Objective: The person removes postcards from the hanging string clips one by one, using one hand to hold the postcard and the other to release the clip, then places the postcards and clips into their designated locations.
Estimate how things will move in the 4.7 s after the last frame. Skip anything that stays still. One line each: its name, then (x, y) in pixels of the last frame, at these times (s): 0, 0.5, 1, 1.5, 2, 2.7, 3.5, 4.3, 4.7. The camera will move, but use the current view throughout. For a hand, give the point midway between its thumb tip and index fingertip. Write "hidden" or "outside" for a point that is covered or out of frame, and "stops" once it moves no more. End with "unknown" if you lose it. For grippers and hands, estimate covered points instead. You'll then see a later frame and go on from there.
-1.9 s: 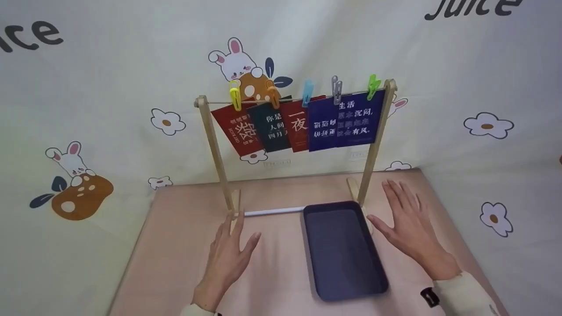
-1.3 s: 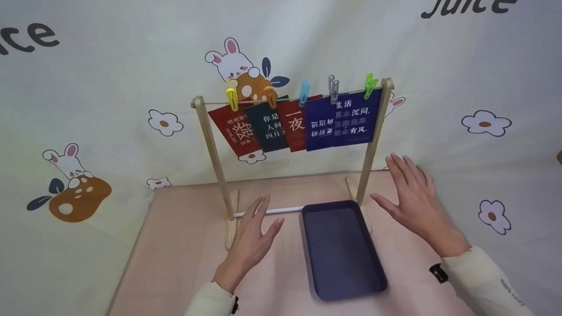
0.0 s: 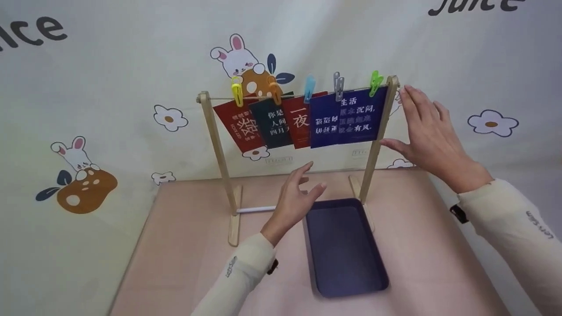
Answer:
blue postcard with four text lines (生活): (360, 116) (360, 116) (360, 116) (360, 116) (362, 120) (359, 127) (331, 156) (279, 204) (278, 222)
green clothespin: (376, 83) (376, 83) (376, 83) (376, 83) (376, 83) (378, 81) (383, 99) (347, 168) (342, 190)
left hand: (315, 175) (327, 161) (331, 147) (335, 142) (343, 147) (340, 155) (311, 186) (265, 233) (264, 249)
right hand: (387, 120) (378, 94) (370, 79) (371, 76) (370, 81) (374, 87) (384, 98) (347, 169) (343, 191)

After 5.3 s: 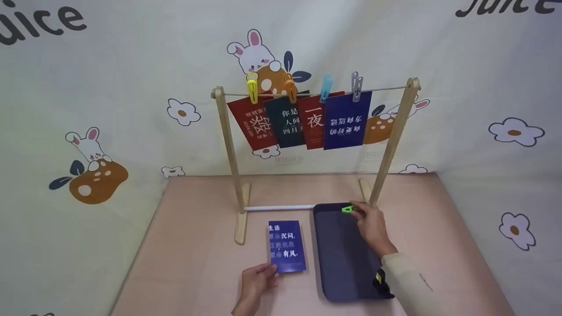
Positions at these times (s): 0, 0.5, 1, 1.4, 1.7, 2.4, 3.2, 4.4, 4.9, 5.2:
green clothespin: (350, 210) (342, 226) stops
blue postcard with two text lines (向更好的): (346, 120) (346, 120) (346, 120) (346, 120) (346, 120) (346, 120) (346, 120) (347, 126) (350, 133) (341, 143)
gray clothespin: (357, 86) (357, 86) (357, 86) (357, 86) (357, 86) (357, 86) (357, 86) (358, 90) (364, 87) (374, 78)
left hand: (272, 269) (270, 271) (267, 268) (266, 268) (261, 258) (293, 217) (323, 151) (325, 140) (328, 147) (319, 156)
right hand: (348, 210) (342, 227) (341, 230) (342, 231) (341, 221) (339, 175) (345, 99) (350, 83) (361, 81) (374, 75)

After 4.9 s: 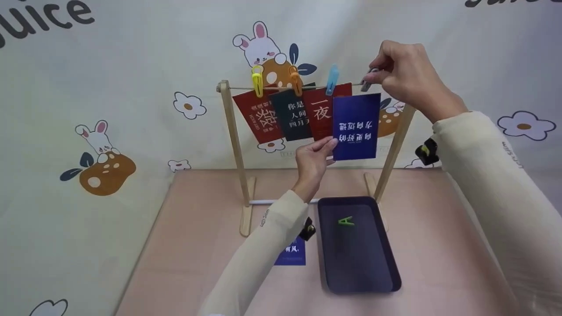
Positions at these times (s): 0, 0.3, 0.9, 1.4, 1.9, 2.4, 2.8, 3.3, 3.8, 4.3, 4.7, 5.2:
blue postcard with two text lines (向更好的): (356, 126) (346, 136) (327, 168) (313, 196) (307, 224) (297, 248) (293, 252) stops
gray clothespin: (370, 80) (381, 71) (374, 106) (359, 153) (351, 184) (344, 218) (345, 229) (346, 233) stops
left hand: (333, 141) (324, 150) (305, 180) (291, 206) (287, 235) (279, 257) (276, 260) (274, 257) (274, 240) (284, 197) (294, 175) (302, 157)
right hand: (367, 73) (381, 67) (375, 104) (359, 156) (350, 186) (345, 220) (347, 230) (348, 237) (351, 233) (349, 200) (345, 167) (333, 137)

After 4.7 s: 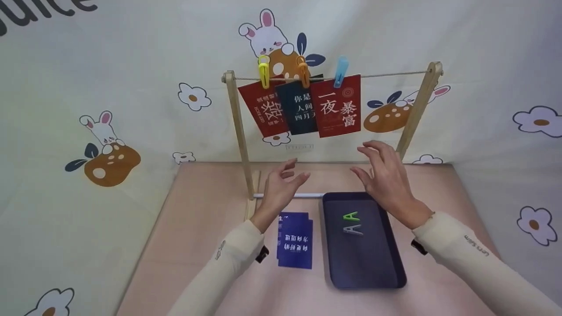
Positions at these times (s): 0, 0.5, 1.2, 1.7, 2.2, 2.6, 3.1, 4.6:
red postcard (一夜暴富): (337, 106) (337, 106) (337, 106) (337, 106) (338, 113) (339, 114) (338, 116) (321, 162)
light blue clothespin: (341, 72) (341, 72) (341, 72) (341, 72) (341, 72) (340, 72) (341, 76) (355, 115)
left hand: (299, 169) (308, 151) (313, 128) (323, 127) (325, 130) (325, 130) (324, 131) (306, 177)
right hand: (352, 162) (340, 131) (329, 79) (339, 61) (336, 64) (334, 63) (336, 66) (359, 111)

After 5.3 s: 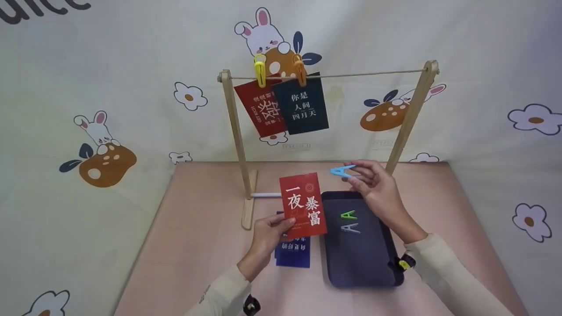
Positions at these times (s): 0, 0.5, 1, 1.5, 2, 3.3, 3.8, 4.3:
red postcard (一夜暴富): (303, 205) (299, 229) (295, 246) stops
light blue clothespin: (342, 171) (348, 201) (350, 231) (352, 240) stops
left hand: (290, 220) (286, 241) (282, 257) (278, 260) (274, 255) (267, 244) (267, 214) (271, 177)
right hand: (346, 173) (351, 204) (353, 233) (355, 243) (355, 244) (361, 232) (359, 205) (347, 158)

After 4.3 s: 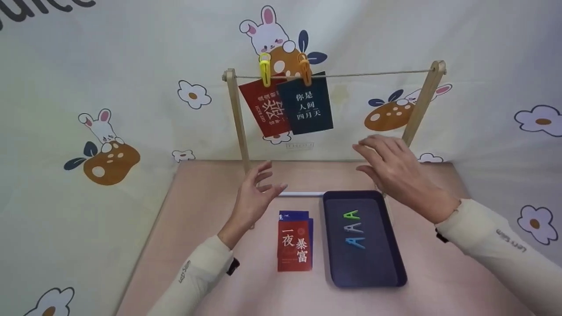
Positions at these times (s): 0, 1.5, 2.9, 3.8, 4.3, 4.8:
dark green postcard: (306, 104) (306, 104) (309, 113) (309, 132) (301, 156) (298, 176)
orange clothespin: (306, 71) (306, 71) (305, 71) (323, 77) (337, 107) (345, 141)
left hand: (275, 176) (286, 120) (292, 128) (291, 147) (282, 169) (281, 190)
right hand: (352, 158) (292, 67) (298, 73) (321, 64) (337, 98) (345, 137)

